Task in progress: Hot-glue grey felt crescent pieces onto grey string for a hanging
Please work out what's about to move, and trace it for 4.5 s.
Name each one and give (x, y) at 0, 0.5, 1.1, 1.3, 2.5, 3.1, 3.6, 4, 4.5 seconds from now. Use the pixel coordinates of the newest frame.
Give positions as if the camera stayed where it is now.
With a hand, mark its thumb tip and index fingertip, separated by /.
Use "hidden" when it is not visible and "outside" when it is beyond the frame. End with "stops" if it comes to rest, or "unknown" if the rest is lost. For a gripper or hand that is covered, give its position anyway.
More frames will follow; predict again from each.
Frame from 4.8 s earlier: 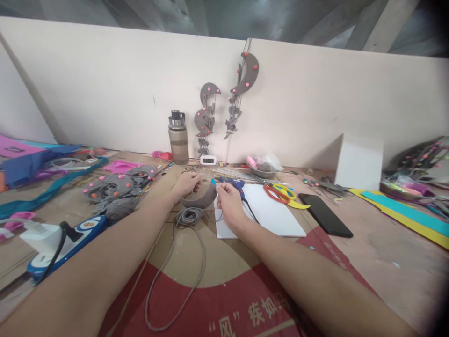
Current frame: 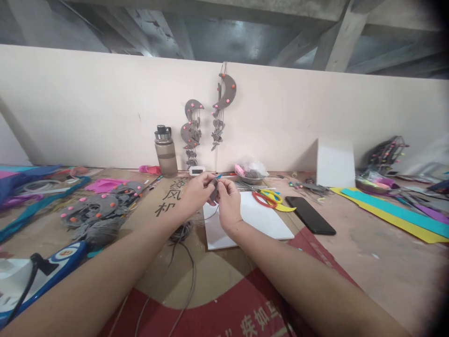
grey felt crescent with blue tip: (215, 187) (219, 185) (214, 180) (211, 179) (185, 165) stops
blue hot glue gun: hidden hidden hidden hidden (228, 176) (222, 166) (219, 167) stops
grey string: (214, 212) (217, 211) (217, 211) (215, 211) (197, 191) stops
left hand: (217, 185)/(219, 182) (221, 187)/(224, 183) (222, 188)/(217, 175) (216, 185)/(215, 174) (196, 167)/(192, 156) (193, 169)/(189, 159) stops
right hand: (220, 182)/(217, 184) (224, 182)/(224, 184) (225, 182)/(223, 183) (222, 182)/(219, 182) (229, 184)/(228, 182) (219, 177)/(218, 173) unknown

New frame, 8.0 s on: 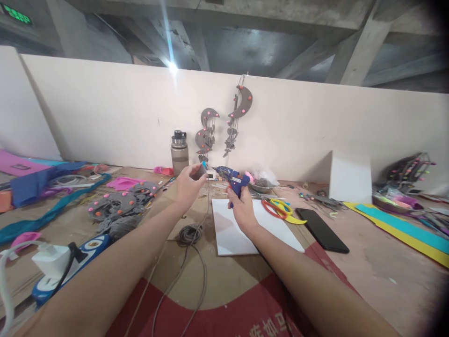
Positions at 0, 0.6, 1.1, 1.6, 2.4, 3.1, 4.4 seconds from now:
grey felt crescent with blue tip: (199, 172) (199, 175) (218, 180) (221, 178) (223, 181) stops
blue hot glue gun: (233, 179) (233, 197) (229, 200) stops
grey string: (208, 198) (207, 201) (222, 205) (229, 210) (230, 214) stops
left hand: (205, 175)/(201, 166) (207, 177)/(203, 167) (221, 184)/(224, 172) (227, 183)/(225, 171) (229, 184)/(226, 176) (226, 185)/(226, 176) (227, 187)/(228, 178)
right hand: (231, 188)/(232, 184) (232, 203)/(239, 205) (228, 180)/(231, 180) (233, 180)/(233, 181) (234, 177)/(235, 183) (232, 181)/(235, 184) (232, 183)/(238, 186)

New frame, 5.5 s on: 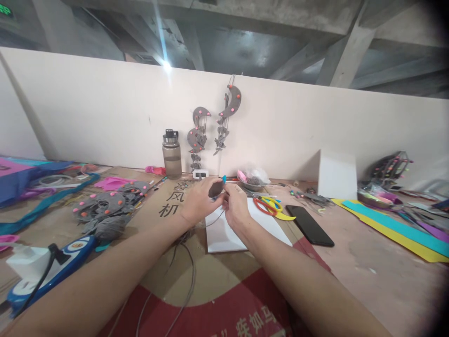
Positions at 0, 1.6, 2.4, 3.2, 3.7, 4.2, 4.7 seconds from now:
grey felt crescent with blue tip: (216, 188) hidden (203, 204) (204, 205) (208, 203) stops
grey string: (218, 217) hidden (214, 220) (211, 224) (213, 220) stops
left hand: (221, 194)/(223, 182) (181, 185)/(174, 191) (207, 186)/(206, 190) (212, 197)/(209, 200) (215, 196)/(213, 197) (215, 192)/(214, 194) (217, 193)/(216, 194)

